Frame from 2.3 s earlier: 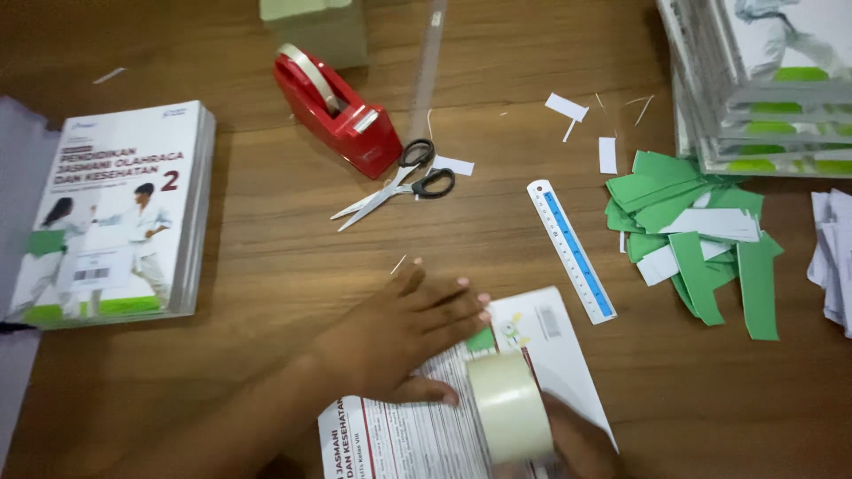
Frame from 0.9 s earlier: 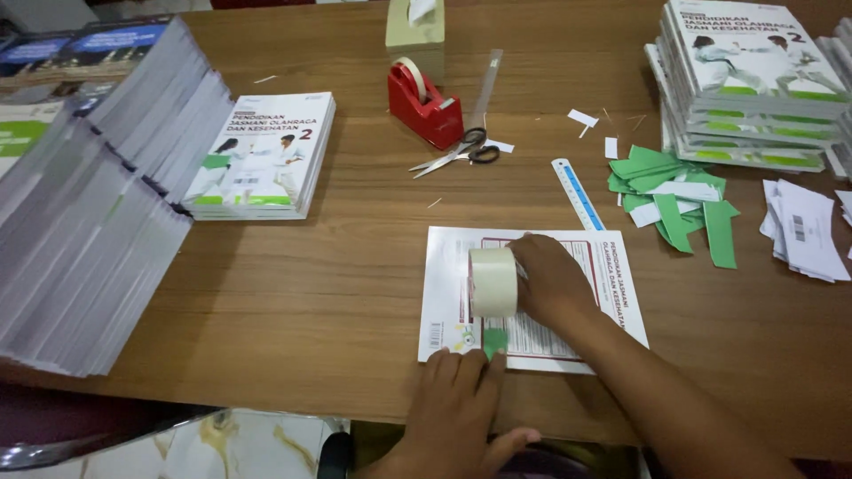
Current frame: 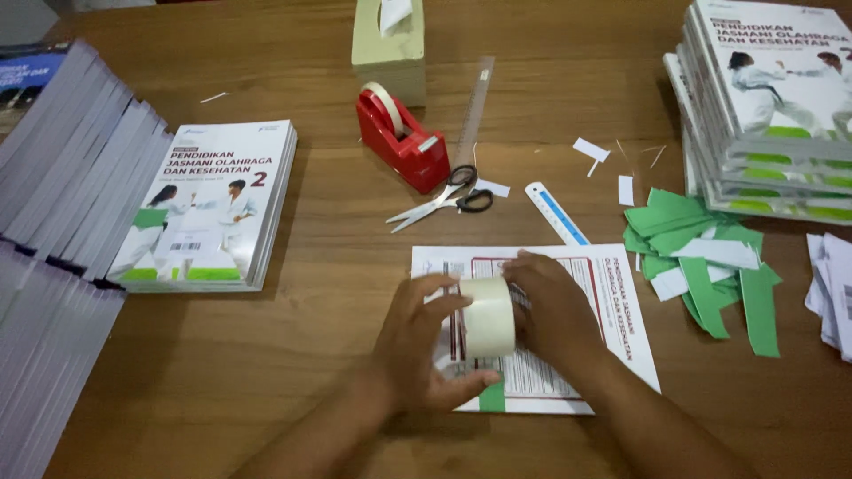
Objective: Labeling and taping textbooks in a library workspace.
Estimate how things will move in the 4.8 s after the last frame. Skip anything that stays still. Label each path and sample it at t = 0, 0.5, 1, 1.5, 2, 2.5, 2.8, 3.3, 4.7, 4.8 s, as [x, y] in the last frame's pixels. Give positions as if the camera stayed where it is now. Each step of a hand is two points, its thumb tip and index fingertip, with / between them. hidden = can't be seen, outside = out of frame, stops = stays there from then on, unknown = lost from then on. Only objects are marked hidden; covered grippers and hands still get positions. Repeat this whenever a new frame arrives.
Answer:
wide roll of clear tape: [486, 317] [476, 307] [472, 306] [480, 305] [478, 304] [478, 307] [477, 306] [480, 302] [474, 307] [474, 304]
black-handled scissors: [442, 202] [442, 202] [433, 200] [486, 247] [494, 234] [520, 260] [521, 280] [520, 280] [594, 325] [608, 360]
left hand: [491, 376]/[470, 306] [483, 350]/[469, 266] [463, 318]/[451, 253] [475, 321]/[461, 257] [469, 322]/[417, 223] [470, 331]/[448, 239] [467, 326]/[454, 246] [469, 323]/[457, 249] [478, 331]/[468, 276] [476, 321]/[467, 269]
right hand: [505, 308]/[503, 278] [495, 220]/[499, 223] [469, 215]/[468, 203] [535, 240]/[515, 230] [543, 242]/[527, 227] [566, 294]/[564, 285] [558, 317]/[559, 285] [489, 238]/[471, 232] [632, 361]/[614, 337] [652, 384]/[630, 354]

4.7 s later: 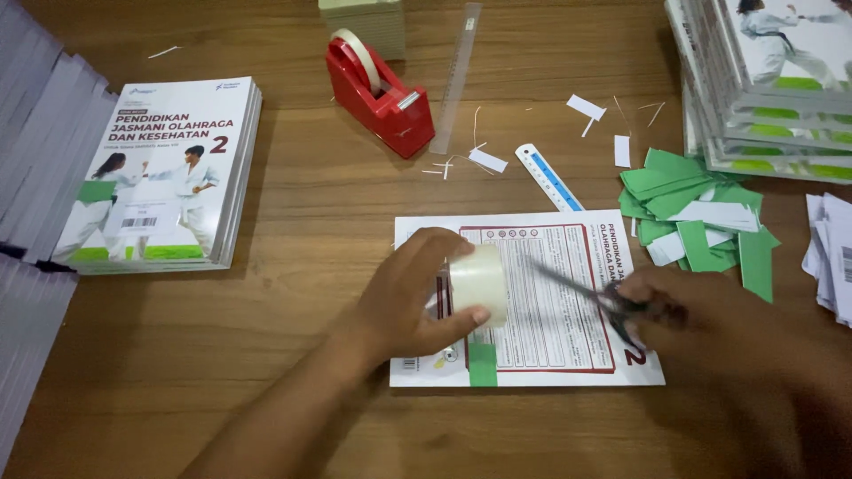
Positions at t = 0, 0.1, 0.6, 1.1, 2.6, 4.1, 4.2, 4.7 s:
black-handled scissors: [598, 298] [611, 334] [575, 347] [549, 345] [546, 354] stops
left hand: [482, 312]/[470, 251] [480, 302]/[468, 244] [485, 295]/[473, 239] stops
right hand: [638, 336]/[620, 311] [658, 358]/[635, 328] [631, 396]/[616, 346] [608, 388]/[593, 342] [613, 395]/[588, 342] [609, 398]/[610, 355] [608, 399]/[613, 354] [612, 390]/[619, 358]

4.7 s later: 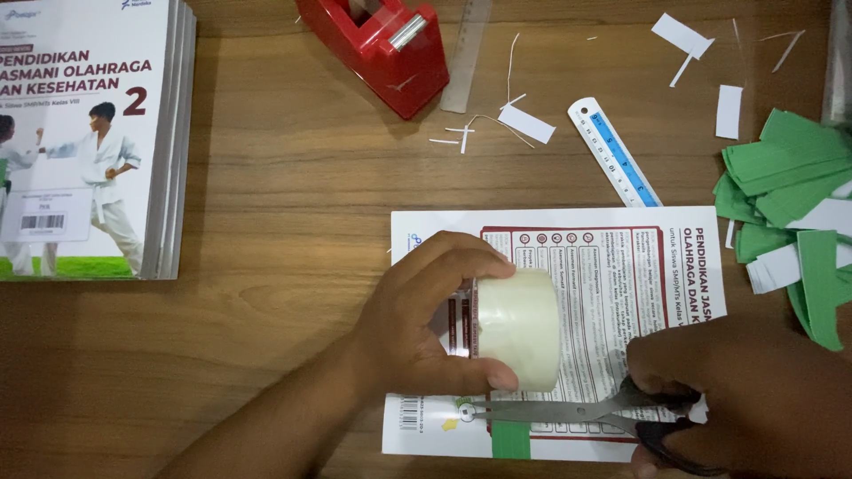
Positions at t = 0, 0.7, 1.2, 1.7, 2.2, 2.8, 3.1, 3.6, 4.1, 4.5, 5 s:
wide roll of clear tape: [514, 330] [519, 315] [509, 230] [503, 115] stops
black-handled scissors: [588, 412] [612, 444] [686, 208] [608, 90] [527, 146] [491, 166] stops
left hand: [516, 388]/[508, 278] [506, 373]/[507, 261] [528, 292]/[496, 165] [548, 190]/[502, 25] [487, 324]/[444, 235] outside/[495, 302] outside/[496, 304] [510, 426]/[499, 310] [472, 368]/[491, 310] [482, 376]/[498, 315] outside/[559, 395]
right hand: [667, 458]/[683, 420] [708, 451]/[665, 421] [698, 253]/[707, 179] [615, 144]/[623, 99] [574, 156]/[554, 134] [504, 450]/[524, 353] [502, 411]/[524, 356] [522, 440]/[537, 376] [508, 417]/[538, 362] [522, 377]/[543, 386] [820, 325]/[821, 331]

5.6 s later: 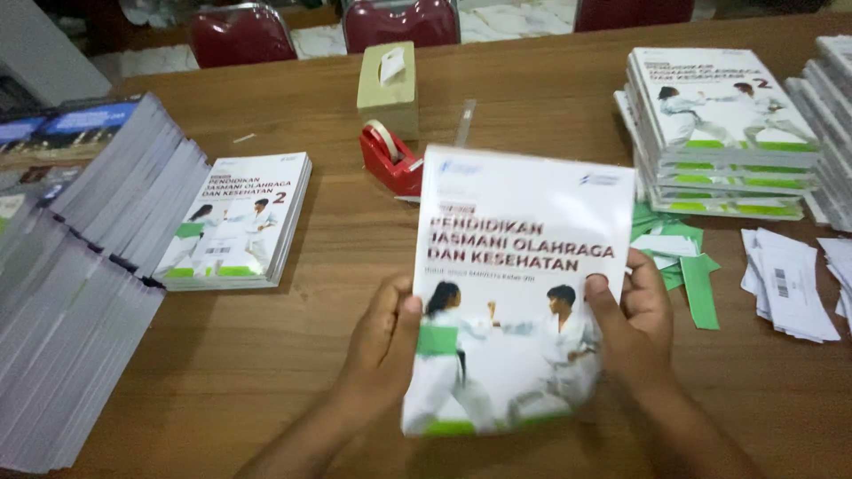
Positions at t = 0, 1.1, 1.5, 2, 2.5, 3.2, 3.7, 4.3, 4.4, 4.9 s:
white sports textbook with green spine tag: [516, 290] [504, 340] [492, 339] [488, 306] stops
black-handled scissors: [410, 198] [410, 198] [410, 198] [410, 198] [410, 198] [410, 198] [410, 198] [410, 198] [410, 198] [441, 178]
white barcode label: [787, 281] [787, 281] [787, 281] [787, 281] [792, 271] [805, 267] [715, 264] [475, 286] [465, 278] [459, 200]
left hand: [418, 304]/[439, 293] [450, 352]/[438, 295] [508, 332]/[495, 273] [744, 300]/[747, 275] [788, 270]/[789, 241] [795, 260]/[818, 230] [694, 242]/[687, 203] [476, 292]/[471, 288] [466, 282]/[461, 277] [460, 200]/[464, 184]
right hand: [591, 286]/[602, 255] [503, 323]/[505, 285] [527, 297]/[524, 267] [819, 266]/[823, 255] [815, 276]/[818, 253] [811, 281]/[814, 268] [721, 293]/[716, 282] [514, 202]/[513, 196] [497, 197]/[495, 193] [485, 207]/[480, 201]

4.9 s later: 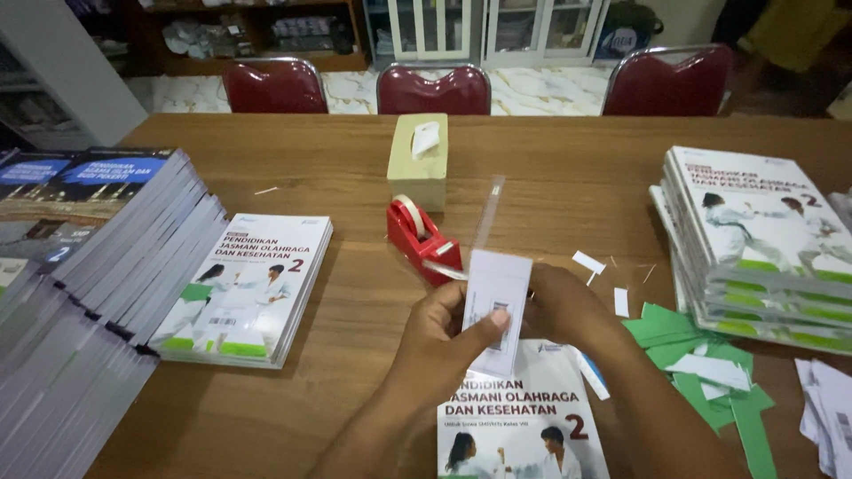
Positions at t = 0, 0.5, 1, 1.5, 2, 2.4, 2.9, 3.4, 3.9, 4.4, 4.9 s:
black-handled scissors: [473, 278] [644, 257] [611, 297] [516, 337] [512, 334] [512, 327] [513, 321] [514, 317] [513, 317] [513, 319] [509, 326]
white barcode label: [494, 313] [493, 265] [504, 263] [469, 245] [462, 245] [466, 244] [465, 241] [466, 241] [465, 240] [464, 240] [465, 270]
left hand: [501, 324]/[503, 298] [502, 267]/[503, 255] [521, 283]/[520, 274] [485, 269]/[485, 263] [479, 268]/[476, 261] [481, 269]/[477, 266] [484, 266]/[483, 261] [485, 266]/[483, 261] [484, 269]/[483, 257] [489, 271]/[483, 264] [477, 258]/[479, 262]
right hand: [516, 310]/[509, 300] [563, 317]/[566, 287] [536, 336]/[549, 322] [498, 374]/[490, 357] [495, 375]/[492, 363] [491, 376]/[497, 375] [489, 374]/[500, 376] [494, 377]/[500, 375] [492, 378]/[503, 379] [488, 373]/[503, 381] [483, 380]/[496, 376]

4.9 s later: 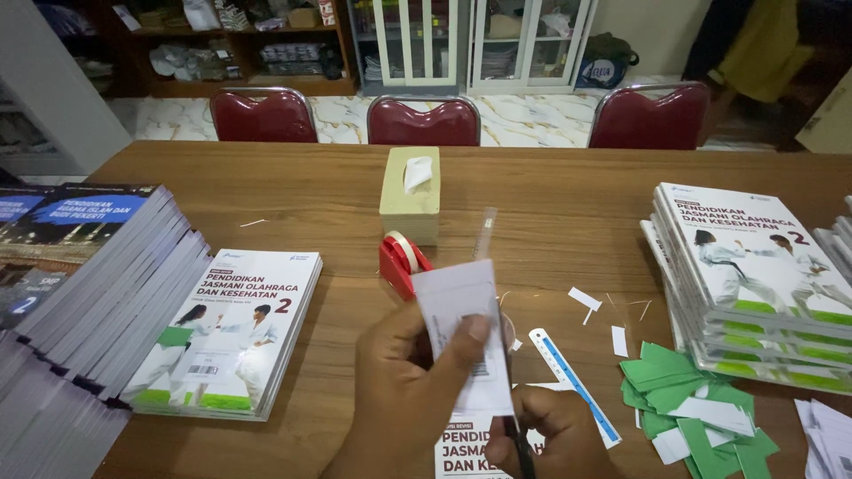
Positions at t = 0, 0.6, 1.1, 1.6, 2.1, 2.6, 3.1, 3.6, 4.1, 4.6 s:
black-handled scissors: [510, 379] [529, 379] [529, 379] [530, 378] [520, 376] [519, 376] [518, 373] [526, 365] [532, 372] [528, 377]
white barcode label: [466, 338] [490, 362] [489, 363] [491, 361] [479, 386] [475, 388] [475, 386] [477, 377] [465, 314] [457, 339]
left hand: [480, 331]/[481, 331] [506, 357]/[503, 362] [508, 357]/[503, 362] [507, 361]/[502, 348] [492, 364]/[497, 362] [489, 364]/[494, 363] [488, 363]/[493, 361] [504, 395]/[497, 334] [469, 354]/[451, 311] [502, 359]/[493, 342]
right hand: [487, 449]/[499, 441] [501, 447]/[491, 416] [497, 448]/[492, 421] [499, 445]/[491, 422] [498, 436]/[507, 433] [501, 441]/[494, 423] [499, 439]/[506, 434] [509, 432]/[524, 442] [510, 446]/[524, 449] [503, 450]/[517, 447]

